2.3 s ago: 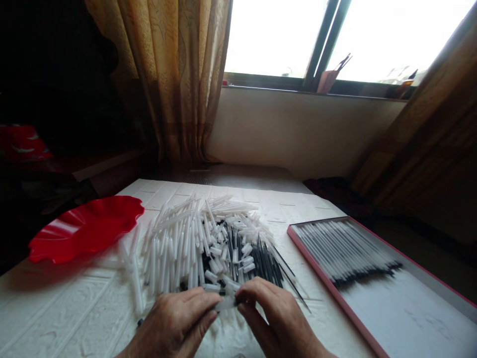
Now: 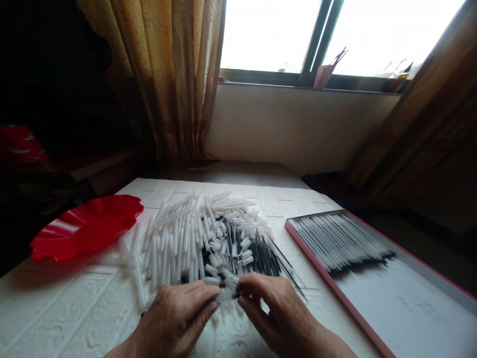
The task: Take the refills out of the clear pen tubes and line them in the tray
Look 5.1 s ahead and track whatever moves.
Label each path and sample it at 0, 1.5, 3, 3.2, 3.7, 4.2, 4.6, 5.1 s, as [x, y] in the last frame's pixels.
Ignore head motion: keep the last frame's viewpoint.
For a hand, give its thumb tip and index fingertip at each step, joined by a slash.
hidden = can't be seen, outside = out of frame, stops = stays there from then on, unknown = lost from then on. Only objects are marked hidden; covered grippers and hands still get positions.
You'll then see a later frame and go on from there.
clear pen tube with black refill: [224, 295] [190, 273] [212, 282] [213, 283] [217, 287] [223, 296] [222, 300] [222, 306]
clear pen cap: hidden hidden [250, 259] [246, 268] [241, 279] hidden hidden hidden
left hand: [212, 307]/[225, 299] [194, 263]/[199, 274] [211, 290]/[217, 292] [211, 292]/[218, 292] [212, 297]/[220, 293] [212, 305]/[220, 303] [211, 307]/[215, 310] [211, 312]/[214, 318]
right hand: [243, 299]/[238, 299] [214, 328]/[224, 333] [254, 264]/[251, 265] [251, 273]/[245, 276] [249, 282]/[239, 280] [241, 299]/[230, 297] [238, 301]/[230, 311] [239, 307]/[232, 320]

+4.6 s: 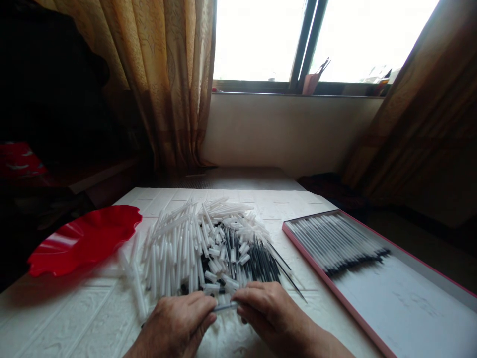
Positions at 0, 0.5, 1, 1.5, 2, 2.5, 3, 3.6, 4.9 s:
clear pen tube with black refill: [223, 306] [222, 312] [223, 285] [230, 278] [316, 236] [313, 245] [310, 246] hidden hidden
clear pen cap: hidden hidden hidden [263, 260] [312, 205] hidden hidden hidden hidden
left hand: [211, 314]/[216, 317] [212, 319]/[216, 325] [206, 298]/[212, 285] [208, 295]/[213, 292] [211, 306]/[219, 296] [206, 295]/[214, 287] [200, 291]/[208, 283] [192, 274]/[196, 266] [190, 275]/[198, 271]
right hand: [238, 306]/[231, 317] [239, 312]/[233, 325] [252, 280]/[244, 285] [249, 279]/[243, 268] [308, 223]/[300, 224] [305, 231]/[306, 229] [301, 234]/[304, 233] [270, 245]/[266, 251] [241, 248]/[245, 242]

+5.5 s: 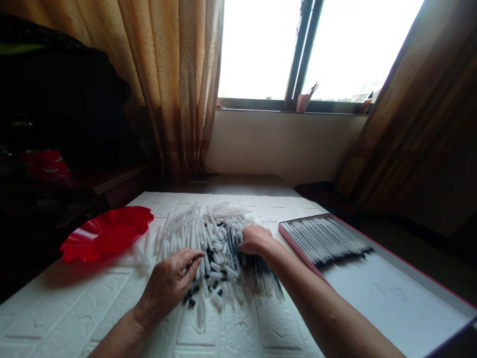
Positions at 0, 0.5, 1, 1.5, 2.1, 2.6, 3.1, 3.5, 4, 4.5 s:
clear pen tube: hidden hidden hidden [193, 260] [221, 267] [220, 268] [207, 257] [170, 253] [176, 253] [198, 267]
black ink refill: [241, 253] [249, 242] [257, 245] [271, 234] [270, 250] [241, 261] [211, 248] hidden hidden hidden
left hand: [199, 259]/[204, 257] [199, 260]/[204, 258] [207, 268]/[213, 265] [195, 263]/[213, 262] [212, 271]/[222, 266] [215, 277]/[224, 270] [201, 263]/[208, 255] [173, 241]/[177, 232] [183, 247]/[189, 232] [205, 267]/[214, 256]
right hand: [239, 240]/[241, 235] [252, 247]/[246, 245] [259, 246]/[254, 240] [267, 235]/[259, 239] [260, 255]/[255, 255] [244, 263]/[238, 262] [216, 261]/[210, 236] [202, 281]/[200, 288] [198, 298]/[197, 303] [231, 286]/[229, 289]

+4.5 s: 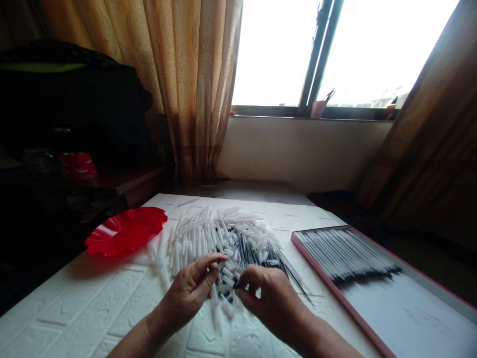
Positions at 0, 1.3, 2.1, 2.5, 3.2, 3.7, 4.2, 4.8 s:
clear pen tube: [210, 271] [236, 293] [234, 295] [236, 300] [239, 305] [238, 303] [236, 300] [238, 305]
small black end plug: [236, 286] [248, 292] [247, 293] [245, 299] stops
left hand: [217, 271]/[225, 261] [235, 299]/[248, 291] [234, 301]/[249, 292] [236, 304]/[251, 298] [238, 309]/[250, 310] [237, 308]/[250, 302] [235, 305]/[249, 300] [236, 309]/[249, 306]
right hand: [242, 294]/[240, 296] [249, 287]/[248, 294] [244, 290]/[249, 293] [250, 302]/[248, 306] [248, 293]/[259, 321] [249, 304]/[254, 316] [251, 304]/[248, 300] [246, 298]/[259, 325]

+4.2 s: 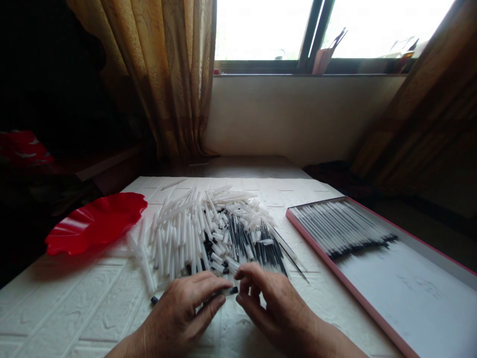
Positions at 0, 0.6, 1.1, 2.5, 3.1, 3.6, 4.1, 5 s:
clear pen tube: [223, 292] [226, 296] [224, 292] [223, 285] [232, 261] [219, 267] [201, 258] [224, 270]
small black end plug: [235, 290] [235, 290] [234, 290] [239, 280] hidden hidden hidden hidden
left hand: [222, 298]/[238, 291] [224, 302]/[238, 297] [221, 297]/[236, 292] [219, 292]/[229, 282] [209, 274]/[214, 268] [210, 275]/[213, 266] [204, 263]/[207, 264] [213, 280]/[224, 273]
right hand: [241, 294]/[237, 290] [235, 289]/[250, 314] [240, 293]/[239, 299] [249, 281]/[246, 289] [253, 257]/[249, 253] [237, 277]/[236, 282] [240, 268]/[236, 267] [245, 270]/[242, 271]

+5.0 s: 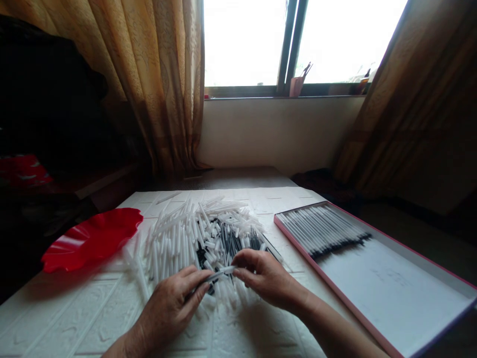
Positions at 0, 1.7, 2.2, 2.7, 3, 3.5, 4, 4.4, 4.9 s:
clear pen tube: [216, 275] [211, 274] [309, 217] [300, 230] [298, 230] [301, 233] hidden hidden hidden
clear pen cap: [230, 271] [224, 266] [296, 195] hidden hidden hidden hidden hidden hidden
right hand: [235, 273]/[232, 275] [209, 279]/[216, 278] [291, 199]/[293, 203] [291, 218]/[291, 213] [288, 217]/[289, 213] [296, 213]/[297, 217] [293, 254]/[282, 254] [278, 264]/[271, 270] [280, 266]/[272, 271]

